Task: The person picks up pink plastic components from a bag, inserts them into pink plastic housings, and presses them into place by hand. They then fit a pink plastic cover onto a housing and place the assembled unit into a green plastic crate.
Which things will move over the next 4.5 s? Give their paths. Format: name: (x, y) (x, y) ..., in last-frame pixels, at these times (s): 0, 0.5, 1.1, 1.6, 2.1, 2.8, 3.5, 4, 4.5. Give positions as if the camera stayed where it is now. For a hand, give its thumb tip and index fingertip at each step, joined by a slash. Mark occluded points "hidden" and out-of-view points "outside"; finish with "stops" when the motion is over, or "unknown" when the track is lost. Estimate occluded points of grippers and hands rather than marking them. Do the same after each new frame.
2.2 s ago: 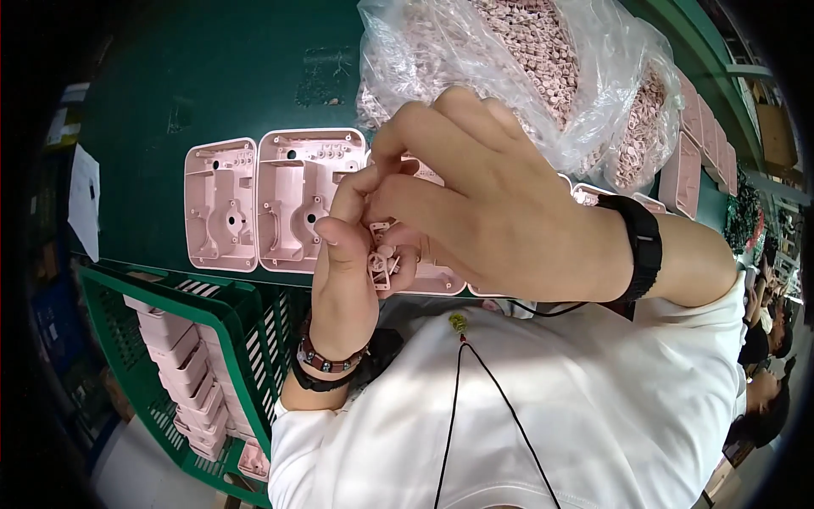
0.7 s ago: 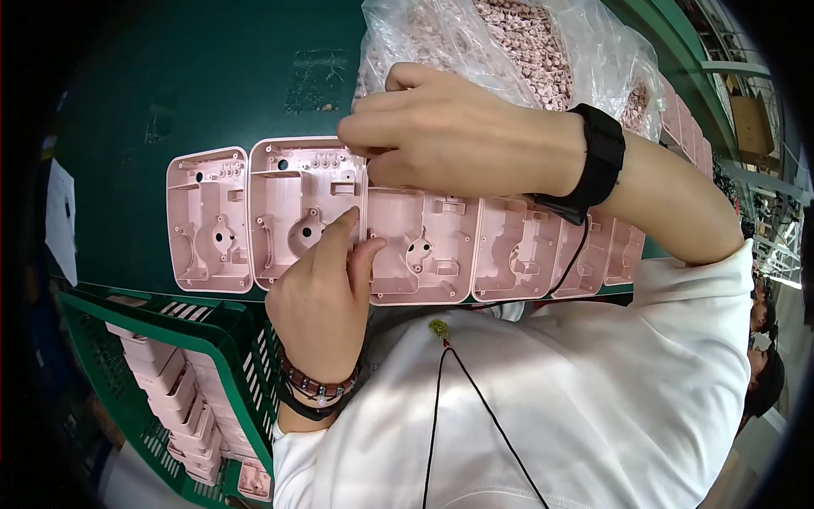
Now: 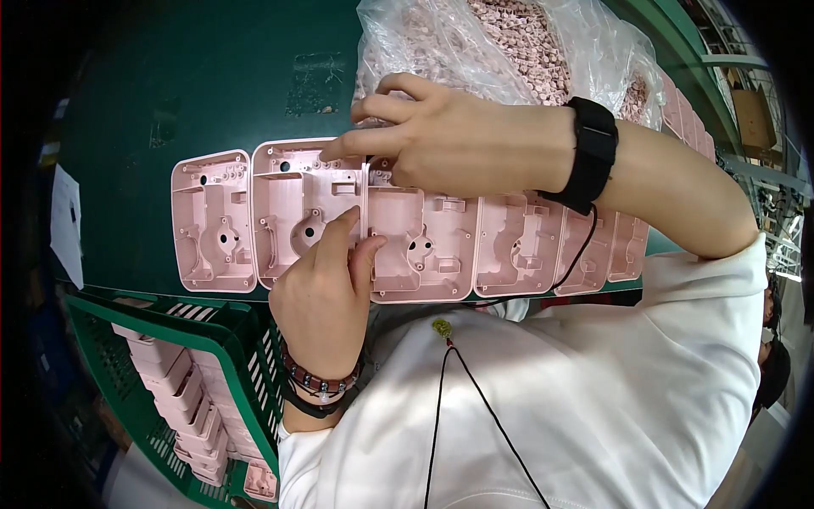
handful of small pink plastic components: hidden (308, 277) hidden hidden hidden (231, 288) hidden hidden hidden
left hand: (371, 239)/(350, 218) (217, 241)/(310, 167) (268, 251)/(340, 240) (272, 219)/(240, 209) (281, 242)/(254, 221) (145, 282)/(224, 197) (206, 245)/(234, 236) (280, 235)/(261, 225) (267, 233)/(254, 226)
right hand: (414, 179)/(419, 171) (351, 270)/(332, 251) (321, 238)/(332, 210) (297, 144)/(277, 131) (305, 163)/(305, 157) (261, 267)/(240, 258) (223, 246)/(205, 237) (204, 170)/(203, 167) (183, 126)/(176, 146)

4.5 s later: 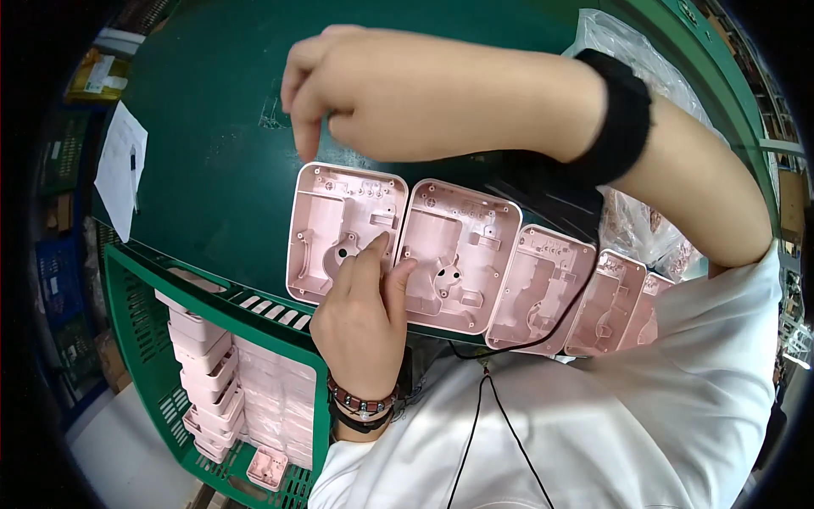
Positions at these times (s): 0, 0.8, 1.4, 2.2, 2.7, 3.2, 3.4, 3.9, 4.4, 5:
pink plastic housing: (346, 235) (346, 235) (353, 219) (488, 287) (506, 279) (571, 317) (591, 328) (611, 313) (628, 303) (630, 307)
pink plastic housing: (455, 257) (455, 257) (455, 257) (536, 290) (567, 293) (577, 307) (616, 317) (667, 309) (672, 295) (650, 290)
pink plastic housing: (541, 290) (541, 290) (541, 290) (588, 312) (605, 315) (616, 321) (644, 323) (687, 305) (694, 296) (692, 298)
pink plastic housing: (604, 303) (604, 303) (604, 303) (647, 328) (662, 329) (662, 327) (685, 328) (718, 307) (723, 298) (725, 301)
pink plastic housing: (649, 309) (649, 309) (649, 309) (675, 338) (684, 337) (688, 334) (703, 330) (730, 303) (735, 293) (719, 220)
pink plastic housing: (681, 314) (681, 314) (681, 314) (700, 338) (703, 335) (714, 332) (721, 325) (742, 292) (746, 286) (734, 221)
left hand: (402, 260)/(387, 249) (665, 357)/(680, 312) (404, 229)/(374, 176) (352, 254)/(342, 248) (402, 266)/(396, 252) (405, 270)/(381, 244) (496, 308)/(472, 267) (616, 377)/(611, 314) (620, 329)/(615, 301) (614, 333)/(609, 298)
right hand: (354, 129)/(332, 145) (661, 287)/(636, 292) (740, 221)/(730, 197) (681, 338)/(695, 329) (693, 341)/(699, 336) (693, 336)/(703, 328) (707, 322)/(713, 315) (735, 274)/(736, 269) (723, 276)/(732, 264) (730, 236)/(731, 229)

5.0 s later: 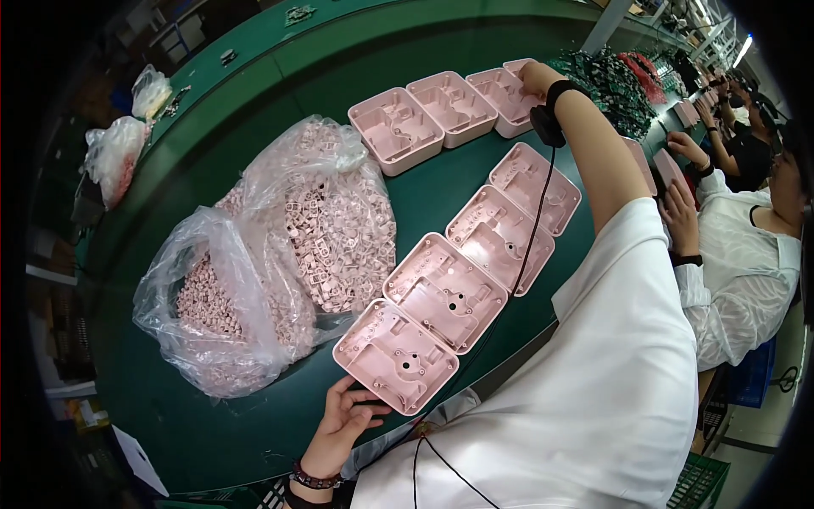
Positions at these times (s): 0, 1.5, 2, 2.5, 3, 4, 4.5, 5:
pink plastic housing: (396, 356) (442, 210) stops
pink plastic housing: hidden outside outside outside outside (517, 237) (494, 227) (497, 246)
left hand: (367, 409)/(357, 376) (422, 404)/(427, 362) outside outside outside (205, 486)/(200, 495) (214, 481)/(204, 497) (209, 484)/(212, 492)
right hand: (521, 96)/(518, 87) (468, 194)/(427, 146) outside outside outside/(181, 506) (552, 233)/(528, 218) (539, 229)/(519, 216) (538, 243)/(521, 230)

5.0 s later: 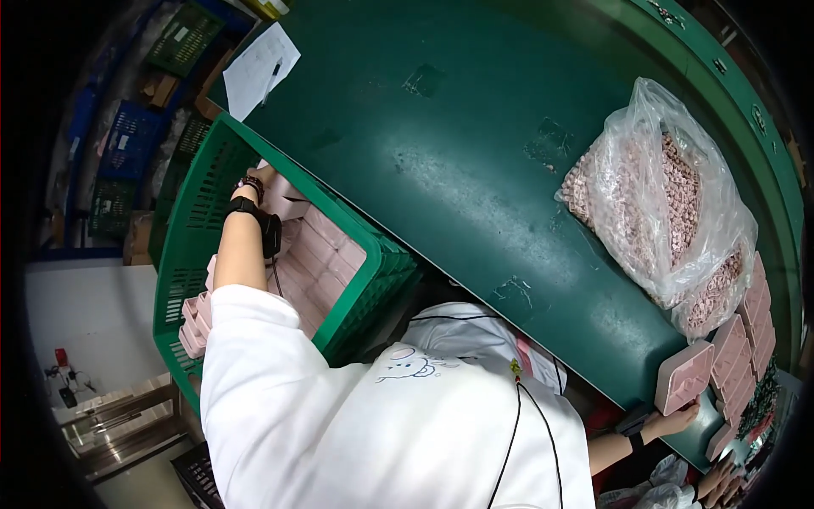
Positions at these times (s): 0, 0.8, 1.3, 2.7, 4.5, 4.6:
pink plastic housing: (684, 377) (672, 368) (693, 395) (682, 384) stops
pink plastic housing: hidden (366, 176) (644, 348) (652, 359) stops
pink plastic housing: hidden (395, 194) hidden (604, 319) (623, 320) (623, 320)
pink plastic housing: hidden hidden hidden hidden (408, 258) (433, 256)
left hand: (275, 162)/(259, 167) (227, 238)/(246, 175) (593, 336)/(586, 273) (564, 353)/(574, 322) (379, 318)/(401, 329) (406, 312)/(431, 317)
right hand: (699, 406)/(699, 390) (678, 387)/(689, 381) (650, 389)/(693, 380) (657, 385)/(679, 382) (463, 365)/(469, 362) (462, 373)/(464, 372)

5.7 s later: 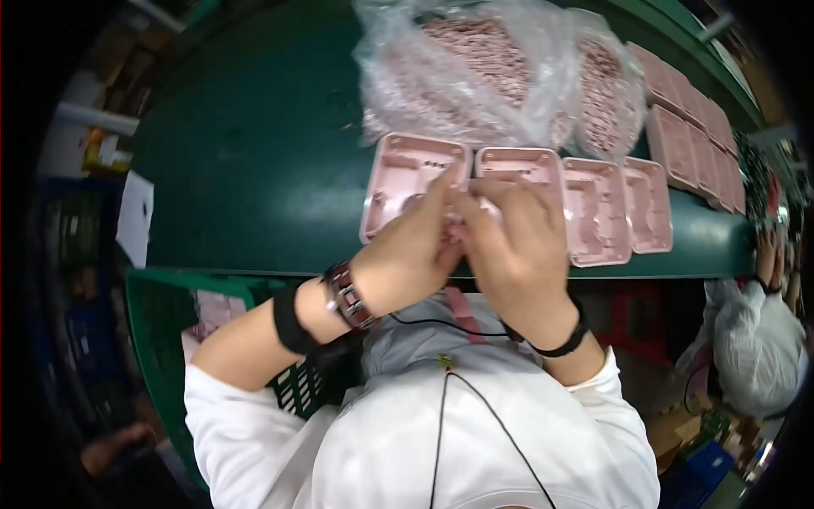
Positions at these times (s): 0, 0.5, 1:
pink plastic housing: (413, 188) (437, 196) (437, 196)
pink plastic housing: (187, 348) (187, 348) (194, 327)
left hand: (450, 247)/(459, 173) (168, 322)/(155, 329) (206, 312)/(181, 319)
right hand: (476, 234)/(466, 197) (551, 255)/(544, 243) (468, 277)/(458, 263)

